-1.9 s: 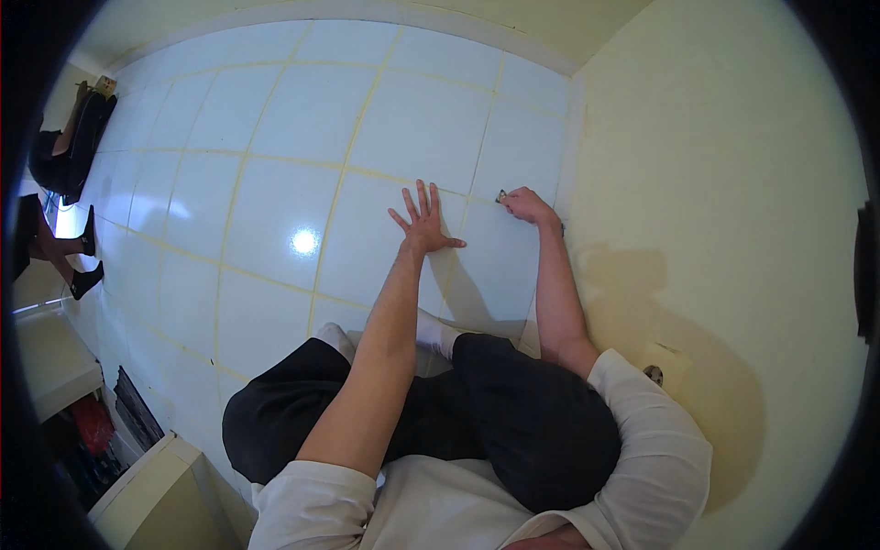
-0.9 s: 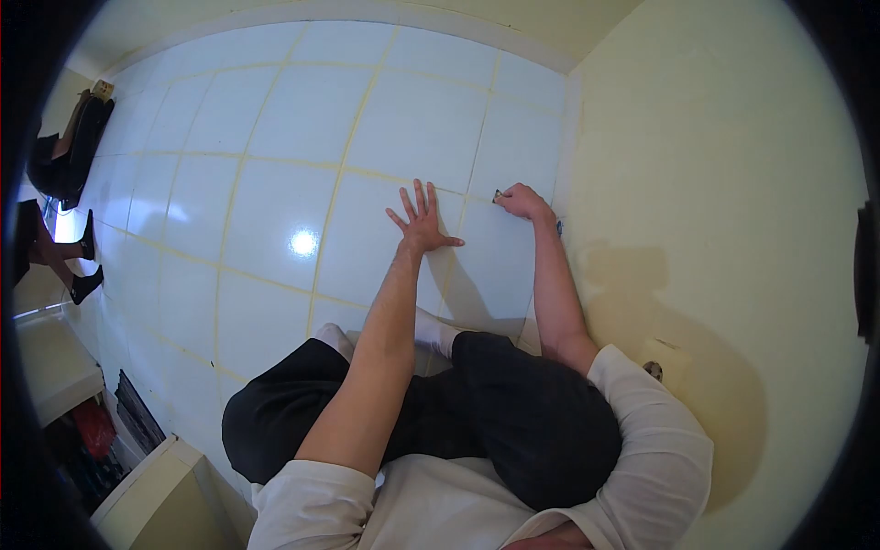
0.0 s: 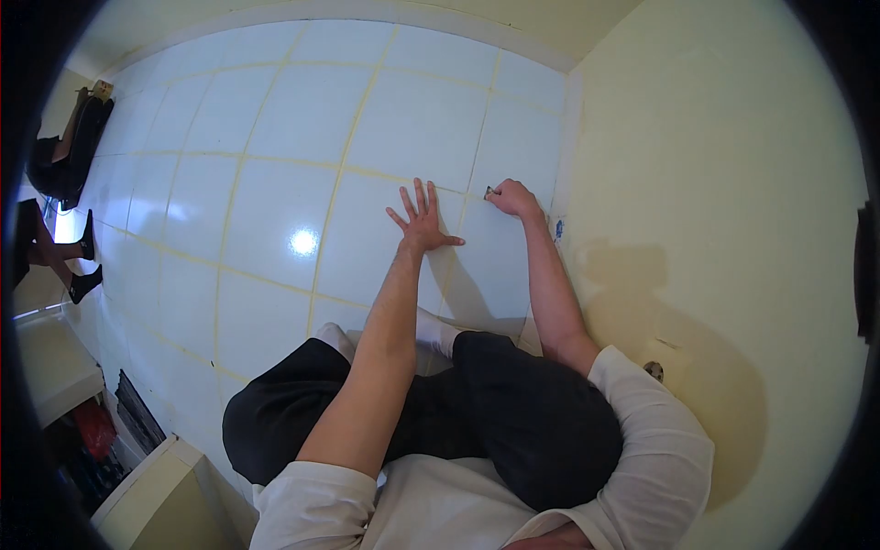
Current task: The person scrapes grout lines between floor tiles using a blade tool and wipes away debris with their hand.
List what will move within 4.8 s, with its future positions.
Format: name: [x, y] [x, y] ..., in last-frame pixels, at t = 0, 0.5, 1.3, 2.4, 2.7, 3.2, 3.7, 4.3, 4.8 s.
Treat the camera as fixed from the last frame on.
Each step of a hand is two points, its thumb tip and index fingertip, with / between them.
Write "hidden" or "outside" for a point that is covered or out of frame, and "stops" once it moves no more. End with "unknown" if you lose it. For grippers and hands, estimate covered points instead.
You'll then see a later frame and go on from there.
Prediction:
small metal blade scraper: [490, 194] [485, 191] [499, 197] [494, 196] [493, 195] [490, 198] [492, 197] [493, 198] [497, 211]
right hand: [487, 199]/[495, 201] [482, 197]/[490, 199] [494, 201]/[504, 207] [489, 199]/[502, 211] [487, 198]/[499, 210] [485, 202]/[499, 213] [487, 202]/[500, 211] [489, 204]/[501, 212] [493, 212]/[504, 221]

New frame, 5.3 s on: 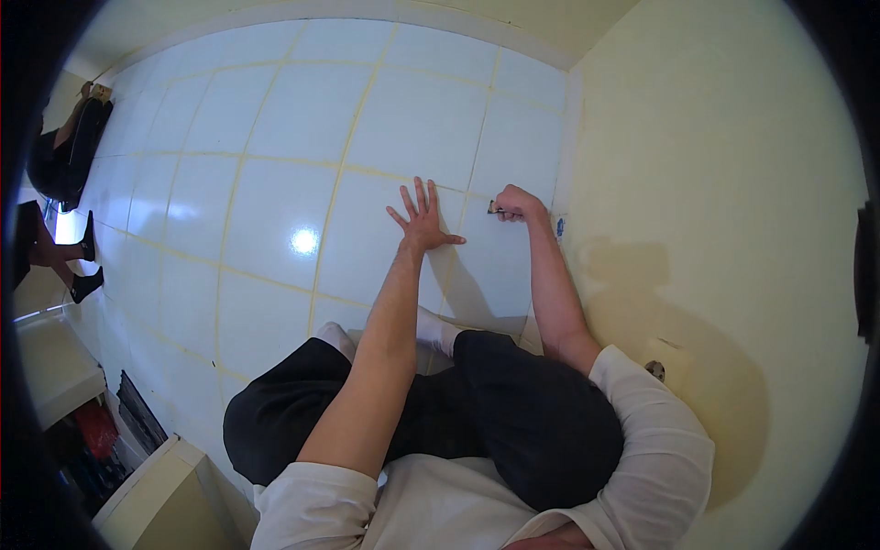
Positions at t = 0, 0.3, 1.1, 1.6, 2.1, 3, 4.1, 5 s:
small metal blade scraper: [492, 208] [484, 207] [490, 205] [497, 206] [494, 206] [522, 189] [526, 184] [526, 183]
right hand: [492, 208]/[498, 217] [487, 207]/[493, 215] [494, 206]/[497, 213] [496, 204]/[501, 212] [496, 204]/[503, 212] [523, 181]/[518, 197] [528, 175]/[520, 189] [528, 176]/[521, 190]

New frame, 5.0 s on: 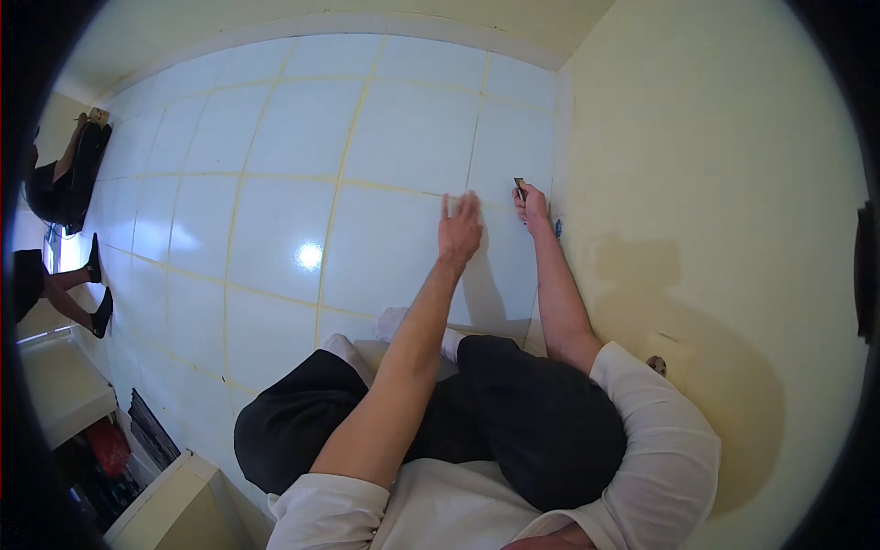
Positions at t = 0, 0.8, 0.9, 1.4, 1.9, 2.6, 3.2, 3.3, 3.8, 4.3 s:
left hand: [483, 230]/[479, 204] [484, 230]/[471, 199] [485, 239]/[481, 208] [493, 238]/[490, 208] [487, 229]/[477, 203] [483, 238]/[481, 207] [490, 257]/[502, 231] [494, 259]/[504, 230] [495, 261]/[510, 233] [449, 241]/[424, 204]

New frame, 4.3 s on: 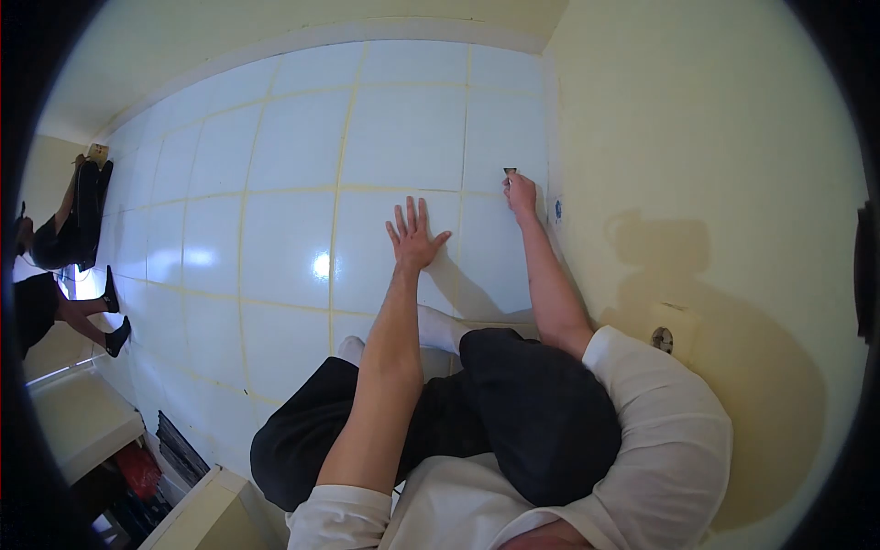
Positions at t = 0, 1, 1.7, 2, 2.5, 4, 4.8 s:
small metal blade scraper: [510, 173] [505, 188] [496, 185] [504, 188] [503, 188] [503, 188] [480, 187]
right hand: [510, 170]/[503, 183] [505, 191]/[512, 189] [494, 189]/[507, 190] [500, 191]/[515, 192] [499, 194]/[514, 194] [499, 194]/[508, 192] [481, 193]/[488, 194]

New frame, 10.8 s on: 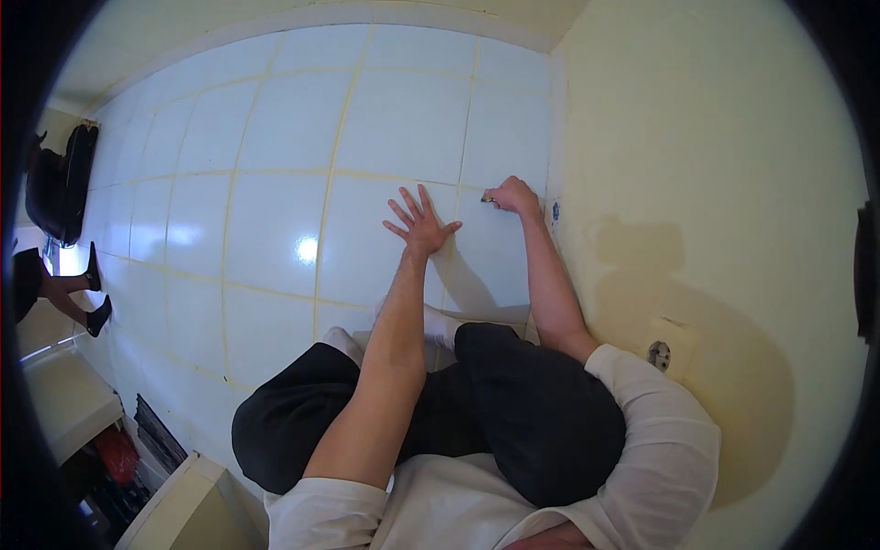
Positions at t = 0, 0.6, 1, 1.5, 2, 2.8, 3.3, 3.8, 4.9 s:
small metal blade scraper: [487, 197] [495, 200] [493, 199] [490, 198] [489, 198] [491, 188] [515, 161] stops
right hand: [490, 198]/[499, 206] [495, 198]/[505, 207] [494, 198]/[503, 206] [490, 196]/[500, 205] [490, 198]/[500, 205] [492, 185]/[500, 197] [519, 157]/[520, 173] [515, 164]/[518, 174] [514, 167]/[519, 171]

